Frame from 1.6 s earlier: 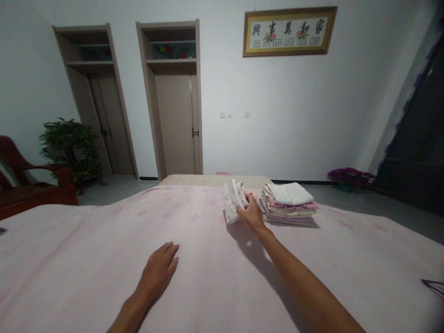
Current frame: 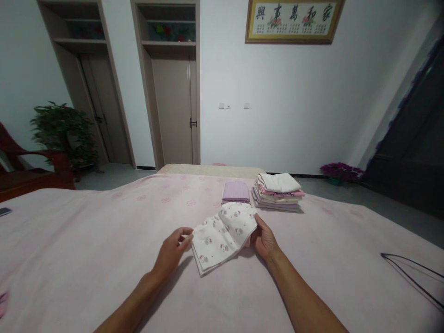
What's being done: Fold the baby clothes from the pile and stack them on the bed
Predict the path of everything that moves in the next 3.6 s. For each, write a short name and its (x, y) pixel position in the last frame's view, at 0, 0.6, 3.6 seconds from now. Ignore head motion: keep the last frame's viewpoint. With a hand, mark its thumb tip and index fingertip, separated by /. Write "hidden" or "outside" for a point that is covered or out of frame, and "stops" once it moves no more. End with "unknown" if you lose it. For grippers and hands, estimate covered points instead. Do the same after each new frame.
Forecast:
white printed baby pants: (222, 237) (203, 241) (103, 248)
pink baby pants with flowers: (248, 242) (256, 243) (240, 251)
left hand: (188, 236)/(190, 235) (144, 211)/(143, 211) unknown
right hand: (253, 215)/(248, 210) (260, 215)/(257, 212) (252, 215)/(249, 217)

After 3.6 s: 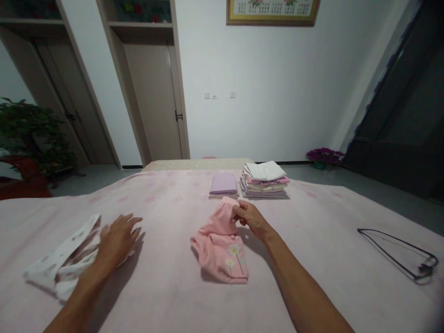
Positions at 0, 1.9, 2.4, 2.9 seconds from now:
pink baby pants with flowers: (222, 246) hidden (107, 229) (107, 229)
right hand: (235, 207)/(233, 209) (237, 217)/(237, 211) unknown

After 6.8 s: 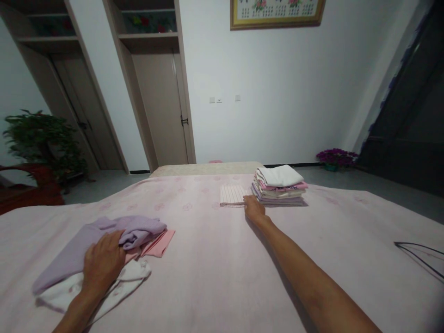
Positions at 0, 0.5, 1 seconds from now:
pale striped baby pants: (234, 195) (233, 197) (196, 285)
right hand: (248, 205)/(244, 199) (248, 195)/(247, 193) (217, 228)/(209, 225)

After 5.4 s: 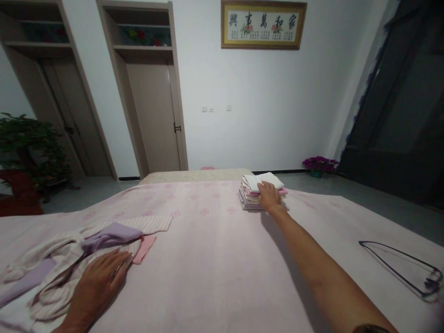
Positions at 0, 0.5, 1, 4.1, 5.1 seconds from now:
white and pale pink baby top: (264, 181) (248, 186) (217, 258) (86, 249) (66, 259)
left hand: (125, 268)/(132, 257) (127, 267)/(131, 257) (124, 267)/(130, 258) (132, 247)/(140, 234) (144, 257)/(155, 244)
right hand: (262, 194)/(258, 186) (255, 169)/(255, 172) (240, 210)/(240, 216) (263, 227)/(259, 228) (259, 195)/(258, 194)

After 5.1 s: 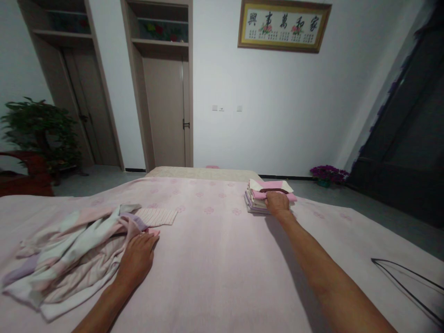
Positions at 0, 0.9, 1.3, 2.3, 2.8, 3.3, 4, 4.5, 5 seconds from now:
pink and cream lettered shirt: (272, 190) (210, 247) (229, 230) (210, 257) (144, 241) (90, 228) (93, 231) stops
cream printed top with purple trim: hidden (273, 197) (273, 197) (273, 197) (273, 197) (273, 197) (271, 193) (257, 226) (235, 278)
right hand: (267, 198)/(266, 198) (231, 234)/(230, 237) (242, 184)/(240, 182) (255, 234)/(249, 228) (261, 246)/(253, 244) (260, 243)/(253, 240) (261, 203)/(259, 199) unknown

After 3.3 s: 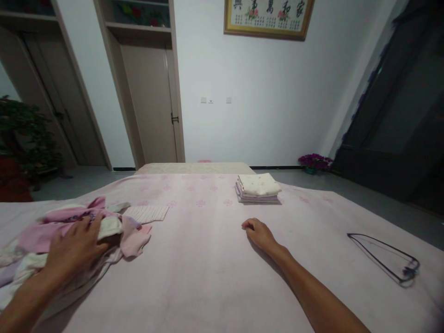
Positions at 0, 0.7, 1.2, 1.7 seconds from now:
cream printed top with purple trim: (259, 184) (257, 181) (243, 212) (222, 262)
left hand: (115, 233)/(111, 214) (161, 246)/(164, 233) stops
right hand: (250, 229)/(244, 227) (251, 192)/(249, 188) unknown

